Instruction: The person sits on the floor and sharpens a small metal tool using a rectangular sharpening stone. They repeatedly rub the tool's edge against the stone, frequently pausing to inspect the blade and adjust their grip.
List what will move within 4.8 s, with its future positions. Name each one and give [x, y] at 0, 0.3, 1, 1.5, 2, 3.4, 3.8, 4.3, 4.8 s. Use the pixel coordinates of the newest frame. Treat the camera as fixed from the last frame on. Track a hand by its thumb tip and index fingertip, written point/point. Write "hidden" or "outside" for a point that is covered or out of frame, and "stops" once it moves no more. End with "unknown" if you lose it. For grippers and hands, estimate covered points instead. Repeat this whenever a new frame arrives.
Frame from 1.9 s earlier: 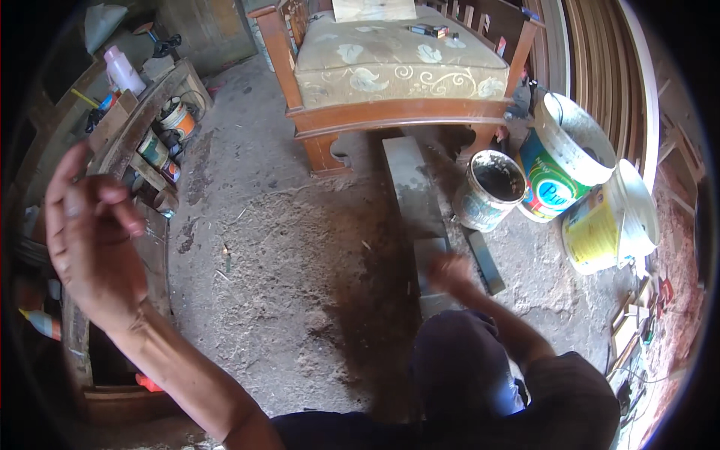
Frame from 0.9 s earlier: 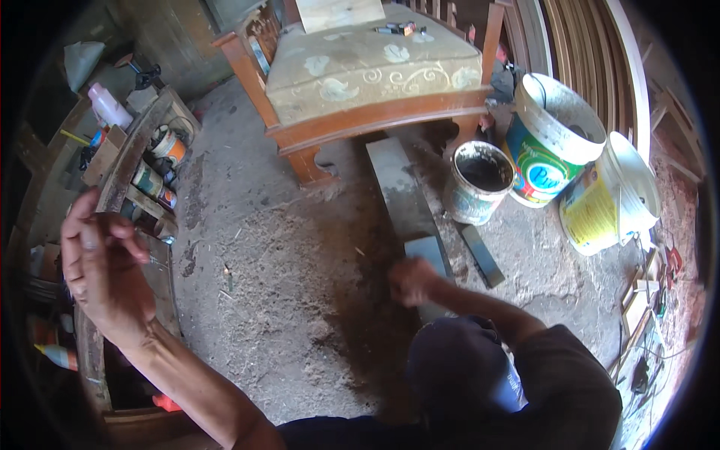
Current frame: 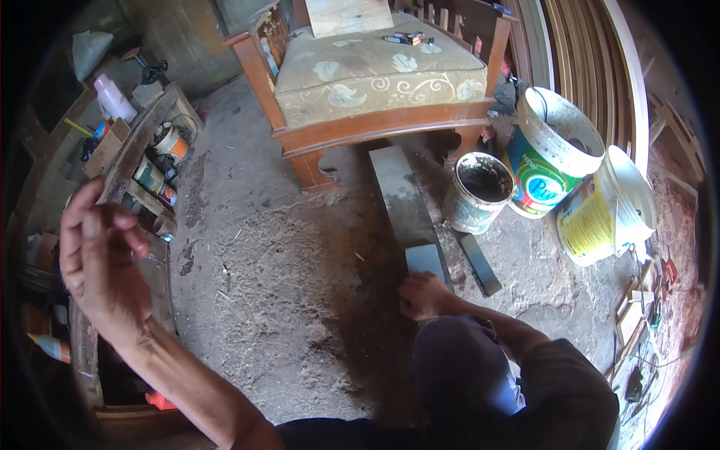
left hand: [82, 224]/[92, 181] [69, 234]/[75, 192] [69, 214]/[82, 180] [69, 233]/[78, 195] [91, 212]/[102, 185] [89, 222]/[99, 187] [93, 210]/[105, 170] [80, 215]/[94, 177] [145, 151]/[162, 121]
right hand: [408, 292]/[412, 288] [407, 290]/[413, 285] [419, 263]/[426, 260] [429, 265]/[434, 259] [424, 281]/[428, 273] [417, 293]/[420, 285] [417, 266]/[423, 260] [423, 266]/[430, 262] [365, 286]/[372, 279]

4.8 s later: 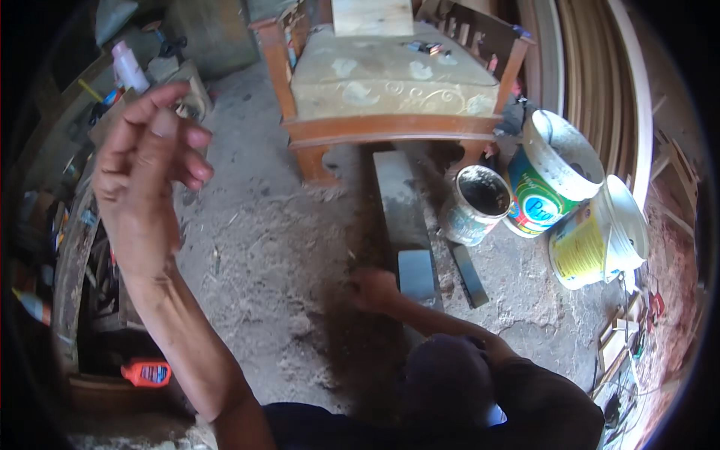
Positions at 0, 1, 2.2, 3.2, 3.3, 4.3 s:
small dark metal blade: hidden hidden [445, 224] [435, 237] stops
left hand: [162, 115]/[182, 90] [284, 172]/[291, 162] [440, 255]/[442, 188] [440, 269]/[434, 198] [440, 269]/[434, 198] [443, 269]/[427, 197]
right hand: [352, 285]/[359, 279] [459, 192]/[466, 191] [442, 247]/[448, 240] [446, 222]/[439, 213] [446, 222]/[440, 213] [446, 241]/[441, 212]

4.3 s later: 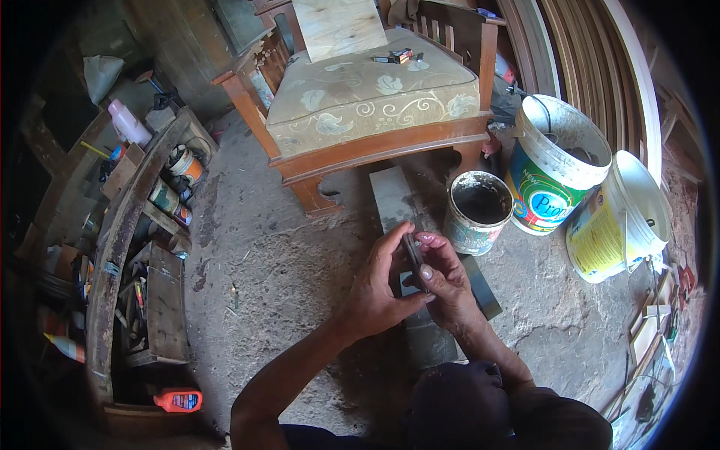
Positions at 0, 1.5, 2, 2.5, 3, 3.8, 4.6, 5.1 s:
small dark metal blade: [413, 261] [418, 268] [416, 268] [458, 251] [450, 284] [428, 289] [425, 277] [416, 259]
blue-gray rectangular sharpening stone: [408, 286] [408, 286] [408, 286] [408, 286] [414, 285] [385, 290] [389, 291] [383, 296]
left hand: [428, 296]/[404, 225] [427, 303]/[419, 234] [428, 297]/[412, 231] [446, 285]/[417, 263] [436, 315]/[412, 290] [433, 320]/[408, 297] [432, 312]/[415, 297] [430, 314]/[413, 297]
right hand: [424, 270]/[421, 238] [421, 269]/[425, 245] [425, 276]/[423, 246] [459, 258]/[457, 248] [448, 282]/[449, 269] [417, 300]/[429, 275] [414, 288]/[426, 265] [407, 270]/[415, 254]

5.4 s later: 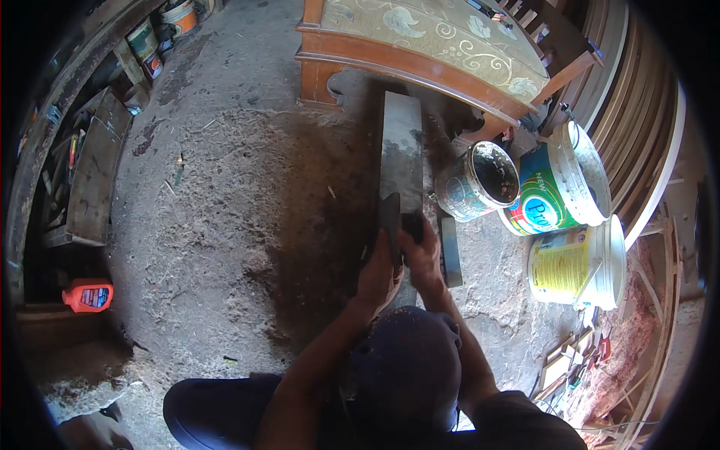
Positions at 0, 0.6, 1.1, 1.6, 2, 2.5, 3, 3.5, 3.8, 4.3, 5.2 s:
small dark metal blade: [412, 226] [409, 200] [441, 186] [469, 173] [488, 164] [435, 223] [459, 199] [456, 216] [449, 199] [460, 183] [427, 219]
blue-gray rectangular sharpening stone: [390, 225] [390, 229] [415, 235] [381, 229] stops
left hand: [397, 254]/[384, 232] [388, 251]/[393, 241] [384, 268]/[398, 234] [398, 278]/[397, 237] [408, 268]/[402, 230] [438, 218]/[431, 206] [450, 232]/[464, 166] [451, 244]/[470, 178] [471, 232]/[450, 173] [477, 208]/[457, 163] [380, 242]/[372, 231]
right hand: [399, 231]/[409, 214] [398, 203]/[406, 192] [494, 160]/[499, 155] [463, 165]/[466, 166] [494, 158]/[487, 152] [426, 227]/[442, 207] [449, 228]/[454, 210] [462, 193]/[465, 185] [487, 201]/[473, 187] [458, 228]/[474, 193] [421, 227]/[429, 219]

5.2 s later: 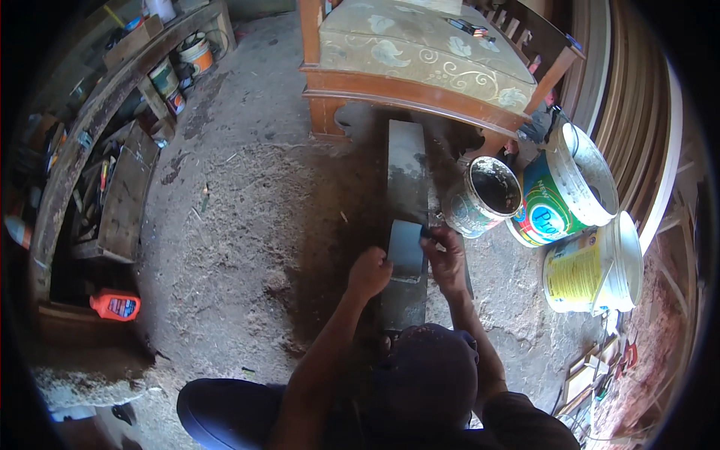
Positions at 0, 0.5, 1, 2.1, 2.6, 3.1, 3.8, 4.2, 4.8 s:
left hand: [388, 260]/[381, 250] [363, 228]/[348, 208] [220, 181]/[217, 156] [169, 131]/[176, 113] [182, 121]/[188, 96] [184, 115]/[189, 84] [178, 117]/[185, 86] [168, 116]/[174, 88] [150, 109]/[163, 86]
right hand: [422, 242]/[430, 234] [391, 249]/[404, 240] [394, 248]/[403, 243] [392, 247]/[401, 240] [406, 247]/[413, 245] [406, 247]/[412, 248] [387, 255]/[395, 249] [389, 248]/[397, 243] [387, 257]/[393, 253]

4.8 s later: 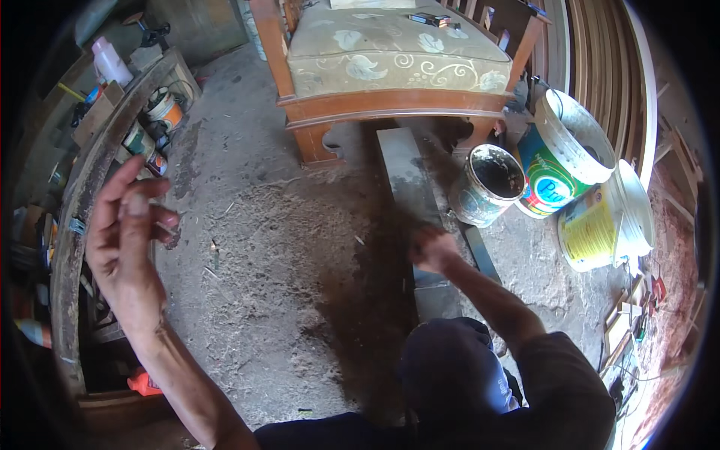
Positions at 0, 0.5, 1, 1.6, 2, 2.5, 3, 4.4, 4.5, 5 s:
left hand: [148, 197]/[153, 164] [148, 201]/[150, 165] [155, 197]/[159, 159] [142, 200]/[143, 159] [177, 186]/[182, 145] [221, 177]/[214, 147] [201, 161]/[193, 133] [154, 172]/[163, 145] [163, 171]/[170, 145] [157, 178]/[166, 150]
right hand: [413, 268]/[417, 263] [415, 269]/[422, 264] [414, 276]/[419, 270] [416, 267]/[422, 263] [417, 255]/[424, 248] [425, 248]/[434, 241] [427, 240]/[436, 236] [417, 260]/[421, 256] stops

